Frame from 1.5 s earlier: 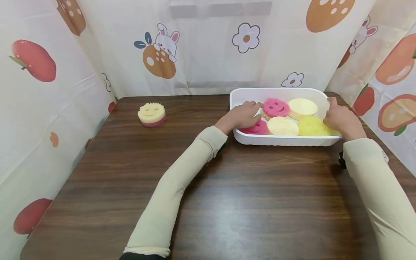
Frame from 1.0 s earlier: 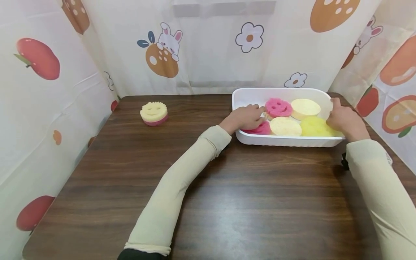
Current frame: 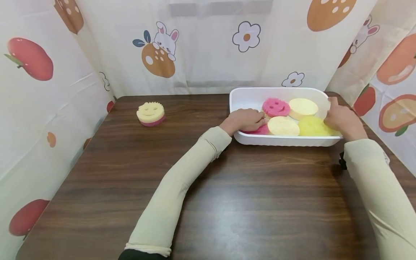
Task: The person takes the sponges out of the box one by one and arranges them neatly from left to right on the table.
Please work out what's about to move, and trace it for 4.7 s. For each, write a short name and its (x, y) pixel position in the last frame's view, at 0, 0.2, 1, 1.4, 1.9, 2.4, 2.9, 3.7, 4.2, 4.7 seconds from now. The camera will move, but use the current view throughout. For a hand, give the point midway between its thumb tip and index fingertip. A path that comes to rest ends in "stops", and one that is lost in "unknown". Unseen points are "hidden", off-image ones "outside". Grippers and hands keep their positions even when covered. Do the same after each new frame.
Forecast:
left hand: (264, 123) (264, 123) (266, 120) (265, 121) (266, 121) (264, 121) (265, 119) (266, 116) (265, 112) (264, 108)

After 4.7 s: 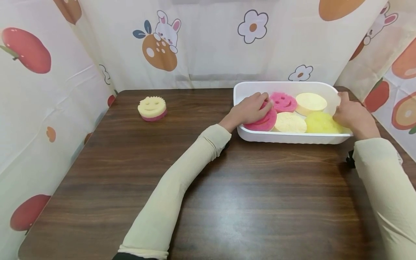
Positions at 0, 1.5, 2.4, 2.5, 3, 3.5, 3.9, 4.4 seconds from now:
dark pink smiley sponge: (262, 118) (264, 112) (256, 107) (256, 107) (257, 106) (257, 103) (252, 97) (242, 95)
left hand: (270, 104) (270, 94) (264, 91) (263, 90) (263, 88) (265, 84) (257, 78) (246, 76)

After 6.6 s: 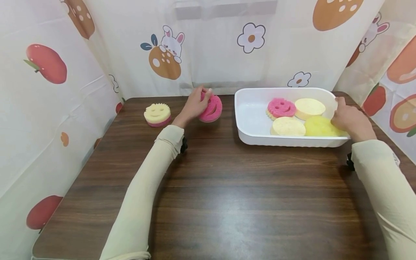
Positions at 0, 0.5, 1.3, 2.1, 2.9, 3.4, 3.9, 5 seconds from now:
dark pink smiley sponge: (209, 108) (203, 107) (195, 108) (193, 110) (191, 111) stops
left hand: (210, 92) (202, 91) (190, 93) (187, 96) (184, 100) (185, 102) (185, 102) (195, 95)

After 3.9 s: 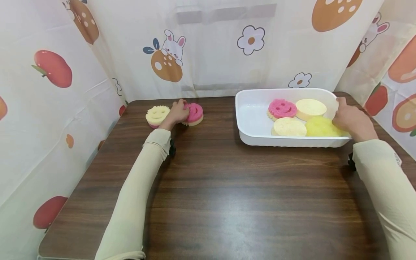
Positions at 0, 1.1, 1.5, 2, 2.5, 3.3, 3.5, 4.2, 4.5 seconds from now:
left hand: (186, 104) (196, 97) (203, 93) (211, 87) (227, 84) (240, 82) (242, 81) (254, 76) (260, 76)

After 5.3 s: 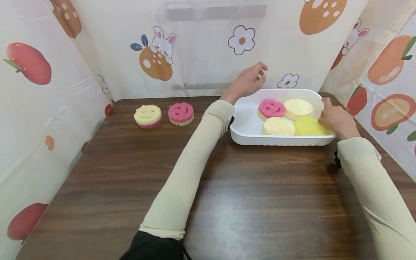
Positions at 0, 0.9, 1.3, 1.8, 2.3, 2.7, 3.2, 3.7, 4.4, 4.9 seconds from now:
left hand: (268, 71) (283, 70) (285, 77) (283, 85) (280, 91) (277, 95) (275, 98) (273, 101) stops

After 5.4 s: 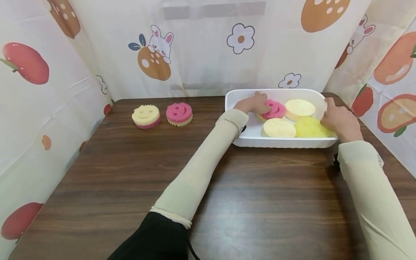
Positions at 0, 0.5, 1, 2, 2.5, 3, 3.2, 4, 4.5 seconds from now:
pink smiley sponge: (272, 110) (271, 110) (271, 109) (272, 106) (272, 105) (272, 98) (272, 95) (272, 88) (267, 87)
left hand: (270, 104) (270, 104) (271, 100) (272, 95) (272, 92) (272, 85) (273, 82) (272, 73) (268, 71)

